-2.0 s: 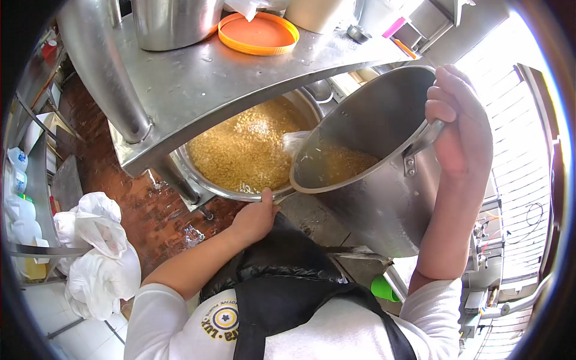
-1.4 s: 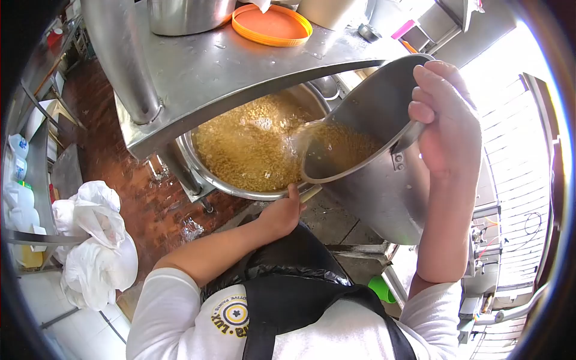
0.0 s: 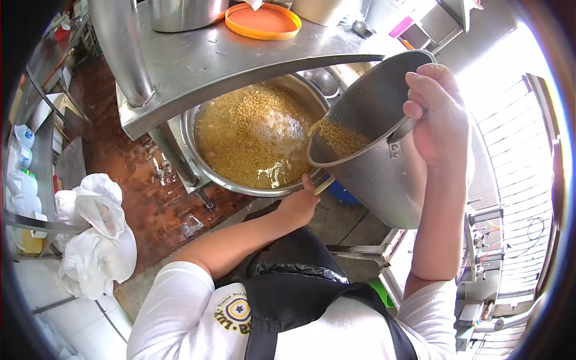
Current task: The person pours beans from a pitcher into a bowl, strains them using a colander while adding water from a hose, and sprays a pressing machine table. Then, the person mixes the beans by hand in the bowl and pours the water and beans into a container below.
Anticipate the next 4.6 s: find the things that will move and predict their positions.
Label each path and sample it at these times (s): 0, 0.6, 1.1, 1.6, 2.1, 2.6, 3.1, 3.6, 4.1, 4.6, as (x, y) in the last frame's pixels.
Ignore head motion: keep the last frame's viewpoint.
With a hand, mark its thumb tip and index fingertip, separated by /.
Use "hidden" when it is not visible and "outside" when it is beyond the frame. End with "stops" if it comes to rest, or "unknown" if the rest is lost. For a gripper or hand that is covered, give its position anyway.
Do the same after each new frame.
large steel pot with handle: (378, 139) (386, 135) (366, 125) (361, 102) (328, 100) (323, 113) (335, 117) (303, 99) (288, 96) (280, 102)
cream water hose: (323, 185) (294, 191) (331, 134) (347, 125) (310, 122) (289, 121) (292, 120) (326, 85) hidden hidden
left hand: (318, 198)/(302, 178) (270, 213)/(271, 197) (296, 153)/(298, 157) (352, 178)/(344, 148) (320, 166)/(313, 150) (303, 152)/(297, 139) (293, 159)/(292, 146) (304, 100)/(309, 96) (363, 142)/(363, 144) (377, 139)/(376, 143)
right hand: (413, 76)/(420, 71) (409, 74)/(412, 68) (408, 86)/(416, 78) (356, 81)/(368, 70) (287, 72)/(300, 60) (263, 65)/(278, 54) (271, 71)/(285, 59) (330, 97)/(340, 79) (293, 104)/(324, 97) (284, 123)/(298, 103)

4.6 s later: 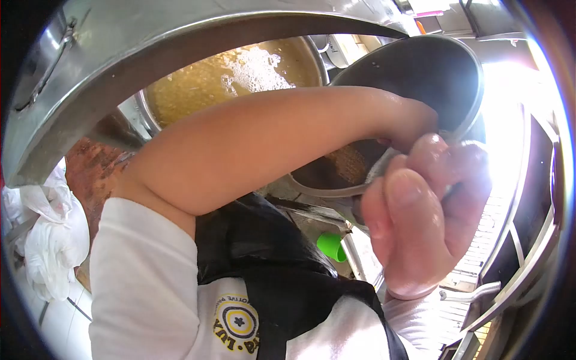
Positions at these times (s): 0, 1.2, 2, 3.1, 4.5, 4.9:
large steel pot with handle: (396, 130) (395, 148) (412, 147) (396, 164) hidden hidden
cream water hose: hidden hidden (398, 95) (205, 102) (185, 83) (190, 84)
left hand: (406, 147)/(398, 145) (369, 159)/(354, 156) (368, 97)/(366, 86) (186, 150)/(171, 139) (182, 128)/(157, 123) (182, 128)/(158, 121)
right hand: (401, 182)/(440, 165) (365, 216)/(407, 209) (340, 278)/(382, 277) (454, 195)/(458, 195) (286, 170)/(284, 173) (315, 150)/(314, 149)

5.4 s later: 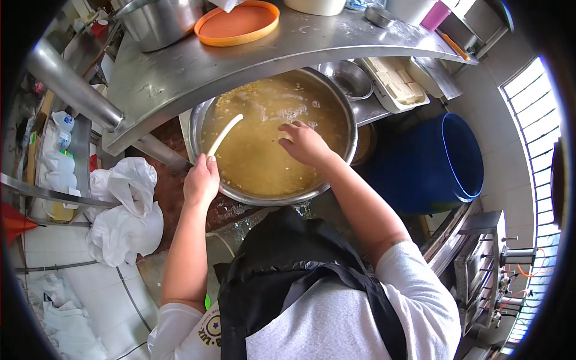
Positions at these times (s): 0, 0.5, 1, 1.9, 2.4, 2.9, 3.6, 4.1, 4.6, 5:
steel colander: (346, 79) (346, 79) (346, 79) (346, 79) (346, 79) (356, 97) (384, 84) (307, 80) (288, 103) (281, 120)
left hand: (212, 159)/(205, 157) (210, 158)/(202, 154) (215, 158)/(204, 154) (210, 161)/(201, 154) (210, 161)/(202, 153) (217, 154)/(207, 155) (215, 146)/(207, 157) stops
right hand: (285, 138)/(284, 128) (328, 157)/(332, 158) (356, 127)/(356, 122) (326, 123)/(326, 114) (349, 92)/(360, 91) (355, 124)/(354, 124) (390, 109)/(399, 100) (329, 89)/(333, 60) (319, 107)/(314, 83) (316, 122)/(309, 101)

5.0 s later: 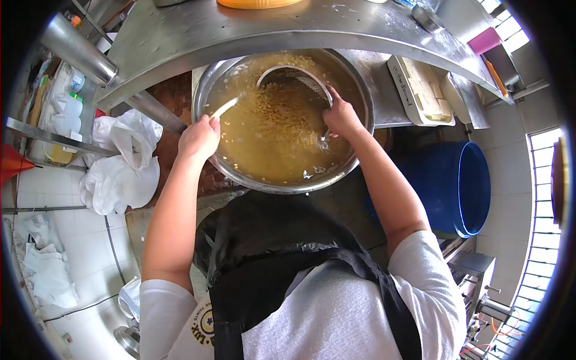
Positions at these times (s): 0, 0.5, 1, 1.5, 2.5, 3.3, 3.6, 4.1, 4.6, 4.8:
cream water hose: (223, 109) (220, 107) (222, 105) (223, 104) (224, 104) (224, 104) (224, 129) (224, 160) stops
steel colander: (293, 102) (274, 119) (291, 97) (308, 80) (327, 68) (313, 72) (291, 71) (246, 82) (244, 82) (251, 80)
left hand: (214, 118)/(207, 125) (213, 119)/(206, 122) (213, 119)/(206, 123) (212, 118)/(206, 123) (213, 118)/(206, 123) (212, 120)/(204, 117) (205, 154)/(199, 146) (207, 190)/(201, 182) stops
right hand: (331, 113)/(330, 89) (309, 128)/(304, 110) (329, 112)/(331, 88) (347, 90)/(353, 60) (364, 87)/(363, 55) (350, 88)/(360, 57) (330, 81)/(339, 50) (287, 80)/(297, 49) (286, 81)/(297, 49) (292, 81)/(302, 50)

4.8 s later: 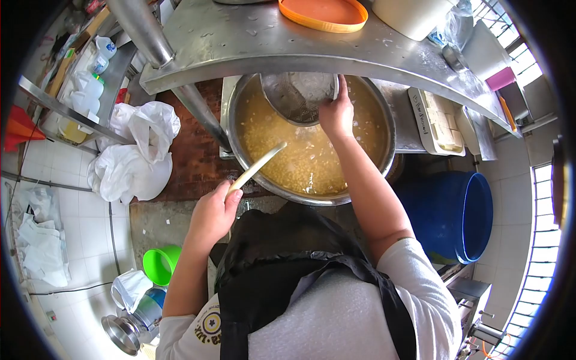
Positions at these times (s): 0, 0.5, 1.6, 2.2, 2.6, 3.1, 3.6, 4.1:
cream water hose: (256, 166) (266, 155) (268, 121) stops
steel colander: (300, 94) (328, 94) (360, 108) (374, 98) (366, 90) (380, 96) (399, 100) (379, 106)
left hand: (239, 192)/(232, 185) (243, 185)/(238, 177) (250, 145)/(241, 137) (250, 141)/(240, 134) stops
right hand: (329, 100)/(342, 73) (359, 111)/(374, 86) (388, 135)/(401, 112) (395, 119)/(411, 96) (388, 103)/(404, 86) (402, 111)/(417, 98) (420, 114)/(436, 100) (407, 125)/(408, 117)

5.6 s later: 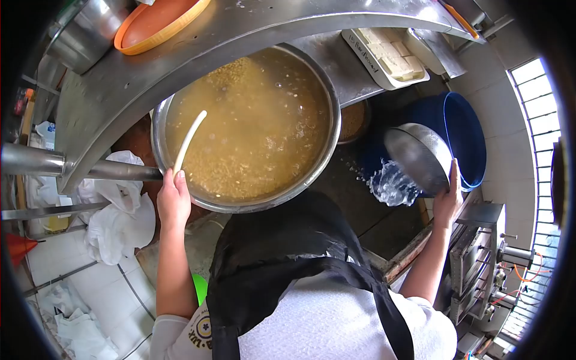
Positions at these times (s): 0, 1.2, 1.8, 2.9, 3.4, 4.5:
cream water hose: (188, 139) (194, 147) (194, 147) (193, 147) (208, 167) (165, 192)
steel colander: (419, 158) (238, 89) (251, 81) (299, 92) (417, 150) (225, 118)
left hand: (180, 172)/(173, 169) (184, 172)/(180, 178) (184, 171)/(179, 175) (183, 172)/(178, 176) (191, 192)/(187, 185) (153, 228)/(153, 222)
right hand: (448, 183)/(456, 159) (271, 110)/(272, 110) (277, 102)/(275, 101) (324, 130)/(326, 132) (389, 164)/(374, 159) (279, 122)/(273, 81)

